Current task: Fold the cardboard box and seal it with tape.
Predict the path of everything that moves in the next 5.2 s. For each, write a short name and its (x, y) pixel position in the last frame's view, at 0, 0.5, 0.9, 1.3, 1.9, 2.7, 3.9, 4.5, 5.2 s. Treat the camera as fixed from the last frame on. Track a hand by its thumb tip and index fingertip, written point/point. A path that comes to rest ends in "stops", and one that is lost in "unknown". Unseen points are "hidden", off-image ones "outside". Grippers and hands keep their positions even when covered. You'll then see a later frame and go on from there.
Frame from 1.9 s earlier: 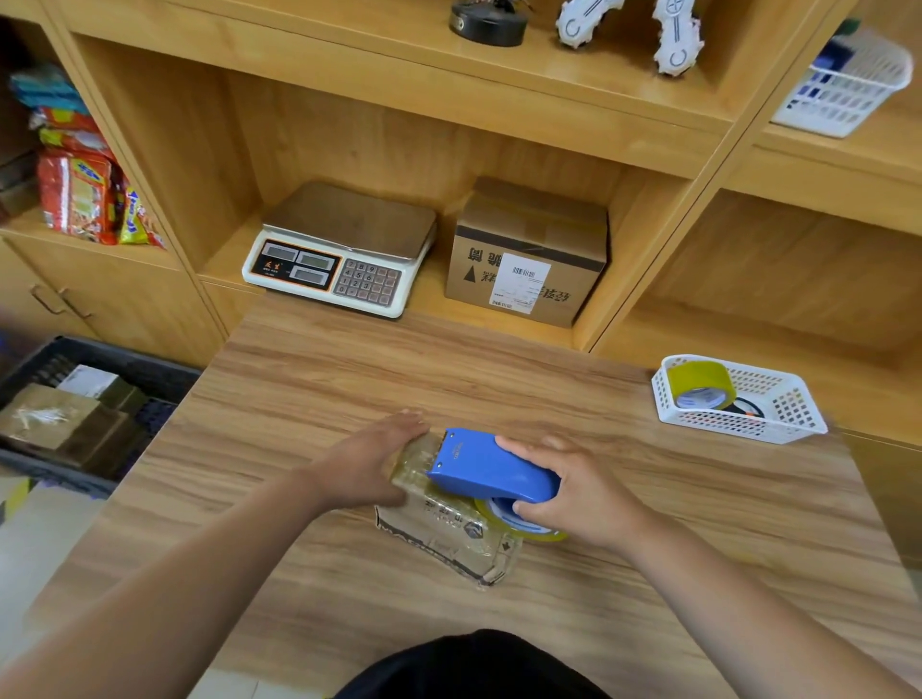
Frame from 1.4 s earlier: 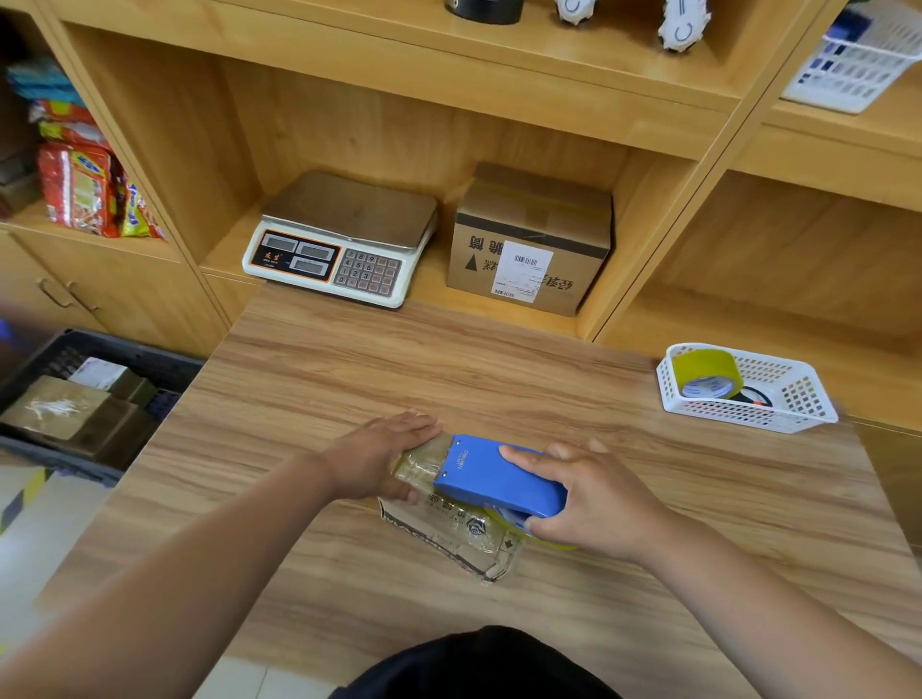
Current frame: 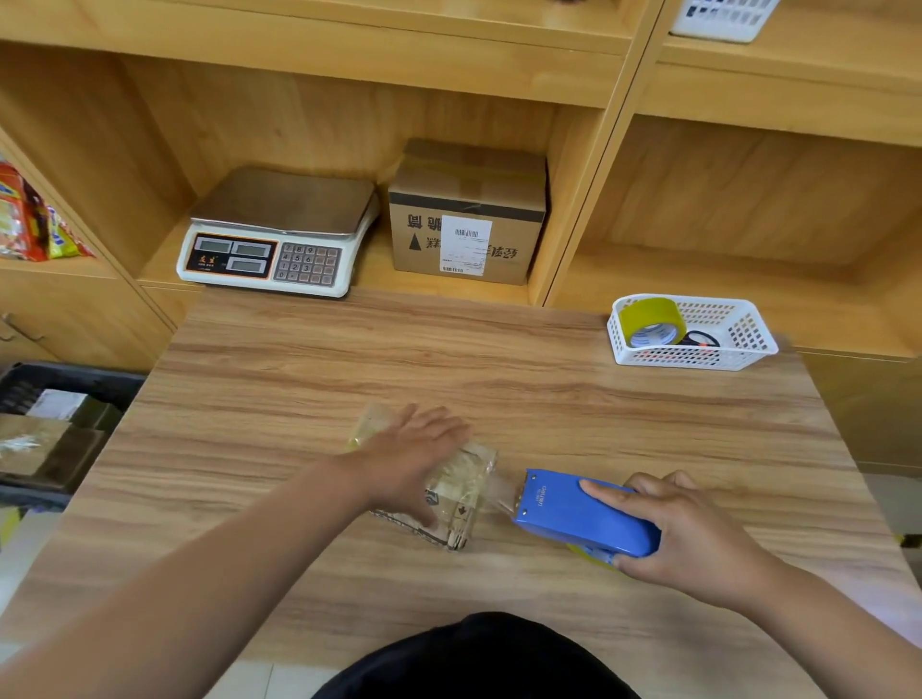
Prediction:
small taped cardboard box: (424, 478) (422, 477) (415, 474) (411, 476) (402, 470) (405, 472) (404, 473) (406, 464) (413, 461)
blue tape dispenser: (589, 519) (574, 522) (571, 525) (557, 521) (599, 516) (603, 463) stops
left hand: (442, 517)/(474, 416) (451, 530)/(474, 423) (506, 471)/(515, 456) (507, 464)/(504, 460) (484, 455)/(491, 440) (479, 458)/(486, 470) (432, 483)/(410, 430) (431, 502)/(436, 455) (385, 488)/(360, 439)
right hand: (602, 557)/(577, 485) (582, 546)/(567, 479) (597, 573)/(567, 500) (568, 564)/(559, 509) (592, 549)/(604, 508) (577, 495)/(597, 471) (490, 477)/(491, 487) (467, 475)/(488, 439) (460, 471)/(470, 469)

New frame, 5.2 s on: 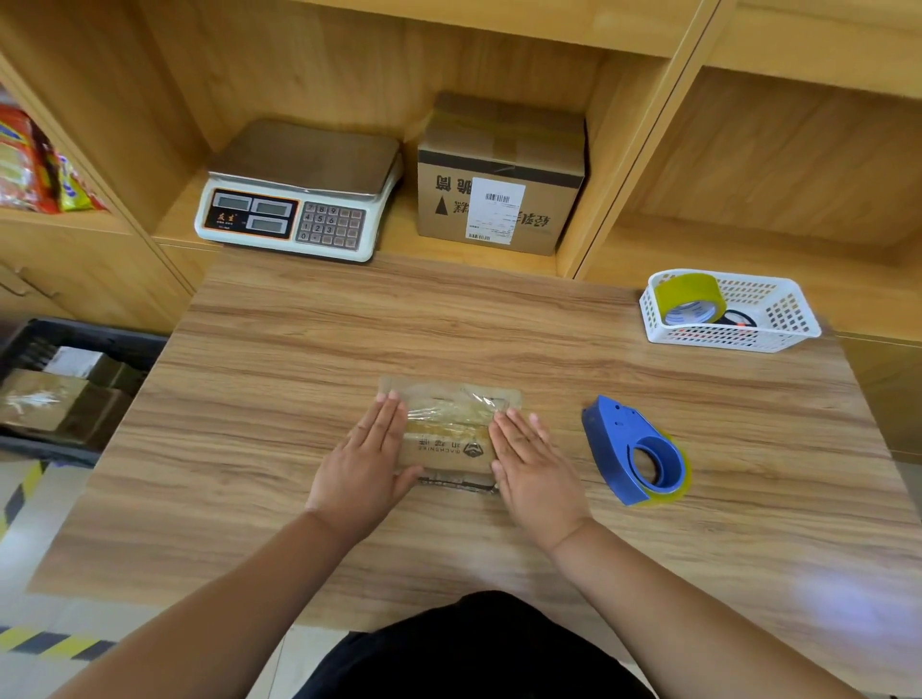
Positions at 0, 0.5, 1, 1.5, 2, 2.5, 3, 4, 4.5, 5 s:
small taped cardboard box: (448, 434) (446, 430) (446, 432) (453, 435) (462, 434) (461, 438) (458, 439) (463, 428) (463, 436) (470, 436)
left hand: (421, 460)/(393, 410) (415, 459)/(402, 418) (417, 437)/(390, 418) (421, 429)/(379, 384) (441, 402)/(396, 382) (407, 389)/(403, 384) (403, 387)/(398, 379) (439, 454)/(434, 412) (437, 459)/(427, 414) (453, 472)/(437, 425)
right hand: (498, 446)/(503, 443) (423, 460)/(429, 405) (468, 462)/(468, 405) (497, 456)/(501, 434) (494, 448)/(513, 385) (440, 401)/(461, 359) (415, 377)/(427, 361) (445, 474)/(457, 422) (499, 468)/(495, 441) (517, 492)/(517, 443)

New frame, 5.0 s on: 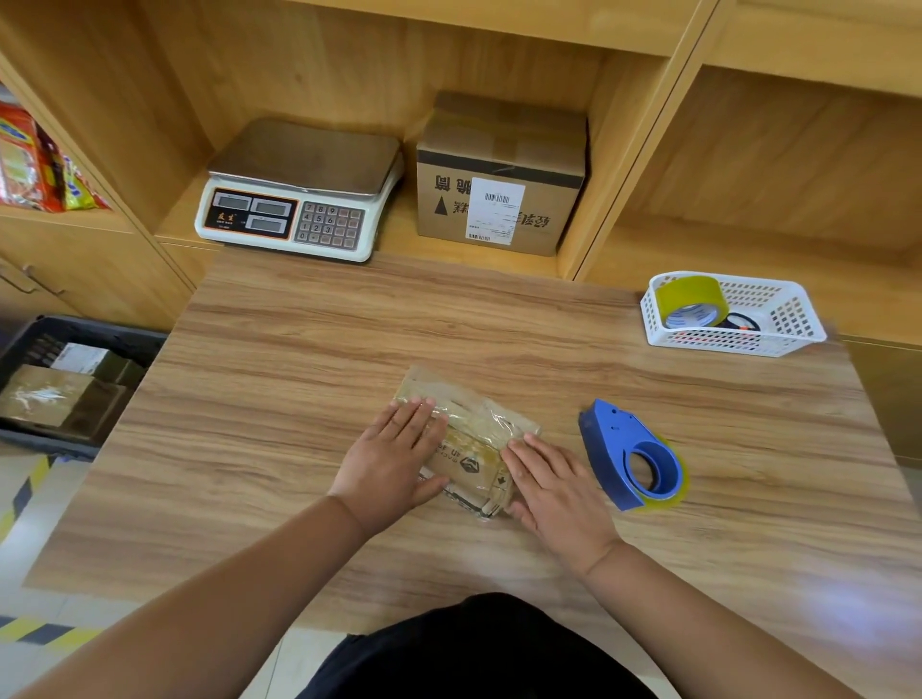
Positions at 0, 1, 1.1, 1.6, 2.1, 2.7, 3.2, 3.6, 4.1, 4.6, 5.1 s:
small taped cardboard box: (462, 440) (471, 422) (474, 410) (471, 409) (475, 406) (460, 388) (471, 383) (470, 385) (471, 389) (472, 392) (449, 386)
left hand: (444, 475)/(430, 428) (454, 424)/(483, 392) (435, 403)/(462, 370) (416, 380)/(440, 370) (465, 390)/(450, 361) (454, 338)/(448, 333) (480, 378)/(468, 328) (467, 407)/(456, 363) (467, 405)/(456, 361) (469, 413)/(449, 377) (415, 360)/(398, 361)
right hand: (508, 497)/(509, 447) (537, 418)/(539, 369) (518, 422)/(543, 354) (483, 407)/(490, 365) (480, 382)/(484, 373) (471, 385)/(465, 350) (473, 402)/(483, 361) (471, 403)/(477, 368) (483, 404)/(465, 385) (491, 404)/(472, 387) (480, 446)/(496, 380)

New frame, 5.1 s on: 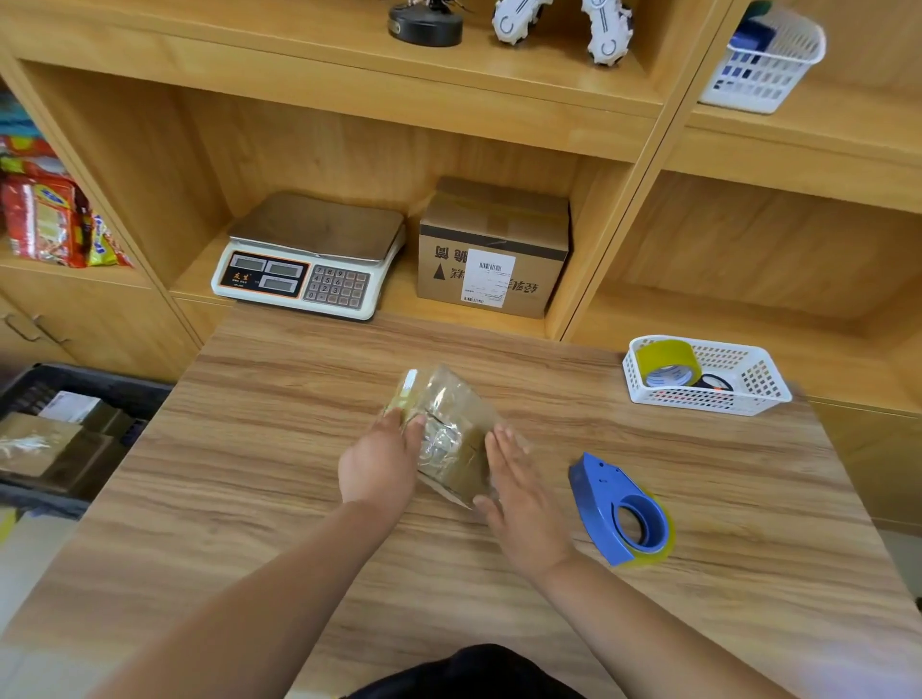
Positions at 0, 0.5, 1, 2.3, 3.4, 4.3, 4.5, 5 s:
small taped cardboard box: (447, 435) (449, 474) (449, 475) (454, 477) (457, 463) (461, 440) (463, 445) (465, 460)
left hand: (417, 410)/(399, 412) (401, 474)/(382, 443) (419, 523)/(421, 482) (420, 467)/(412, 440) (392, 449)/(391, 405) (443, 440)/(430, 383) (454, 440)/(460, 418) (443, 479)/(454, 455)
right hand: (475, 495)/(491, 431) (457, 510)/(465, 479) (470, 534)/(456, 467) (499, 566)/(496, 495) (492, 484)/(523, 446) (490, 434)/(474, 392) (483, 453)/(471, 410) (477, 498)/(460, 456)

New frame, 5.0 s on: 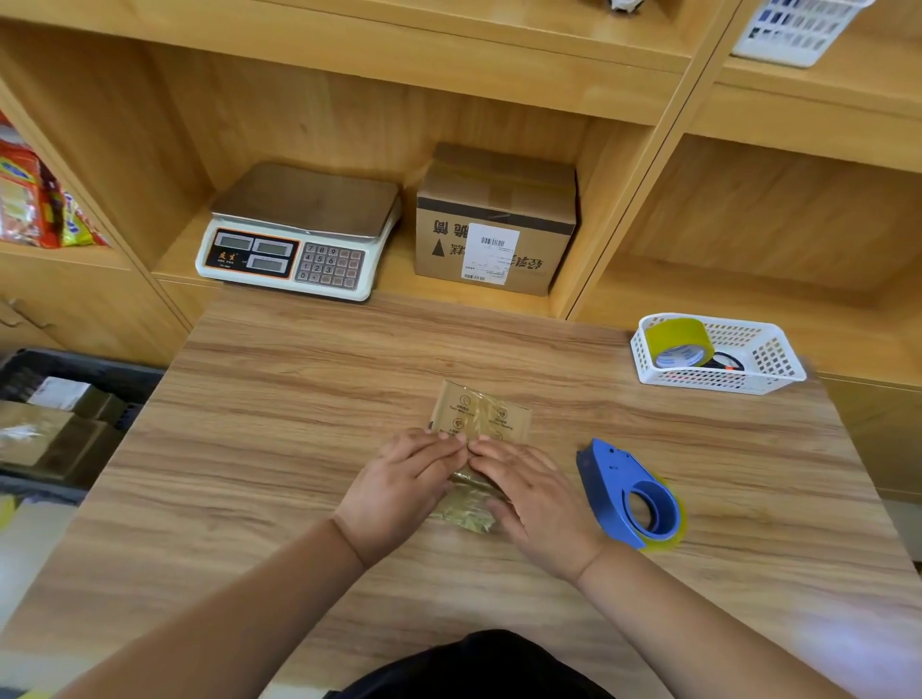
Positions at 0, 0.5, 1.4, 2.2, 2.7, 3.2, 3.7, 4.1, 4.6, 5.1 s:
small taped cardboard box: (474, 455) (473, 456) (472, 458) (470, 466) (472, 454) (448, 445) (431, 442) (398, 454) (400, 455) (346, 485)
left hand: (451, 476)/(462, 450) (456, 476)/(466, 450) (468, 476)/(466, 463) (481, 399)/(472, 397) (457, 388)/(430, 393) (436, 484)/(412, 416) (415, 475)/(396, 426) (345, 448)/(332, 403) (351, 464)/(341, 463) (286, 507)/(295, 522)
right hand: (488, 496)/(469, 451) (470, 493)/(468, 411) (460, 489)/(475, 402) (487, 421)/(498, 413) (489, 423)/(504, 415) (457, 504)/(458, 463) (441, 461)/(435, 415) (445, 417)/(470, 383) (448, 396)/(462, 416) (408, 438)/(417, 467)

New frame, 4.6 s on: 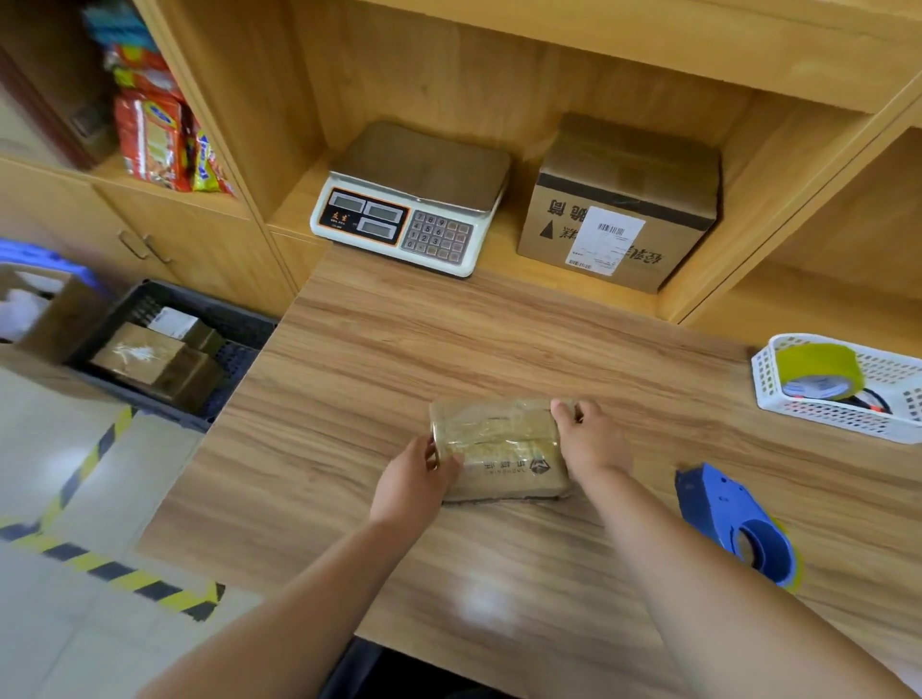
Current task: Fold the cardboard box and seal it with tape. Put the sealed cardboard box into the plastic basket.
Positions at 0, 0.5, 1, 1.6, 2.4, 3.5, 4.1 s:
small taped cardboard box: (503, 450) (452, 473) (218, 518) outside outside (117, 299) (197, 329)
left hand: (457, 451)/(443, 447) (396, 485)/(401, 500) (145, 575)/(145, 561) outside outside (69, 284)/(91, 280) (167, 323)/(180, 321)
right hand: (559, 397)/(568, 419) (516, 435)/(522, 466) (286, 470)/(307, 439) outside outside (121, 321)/(151, 319) (205, 339)/(232, 337)

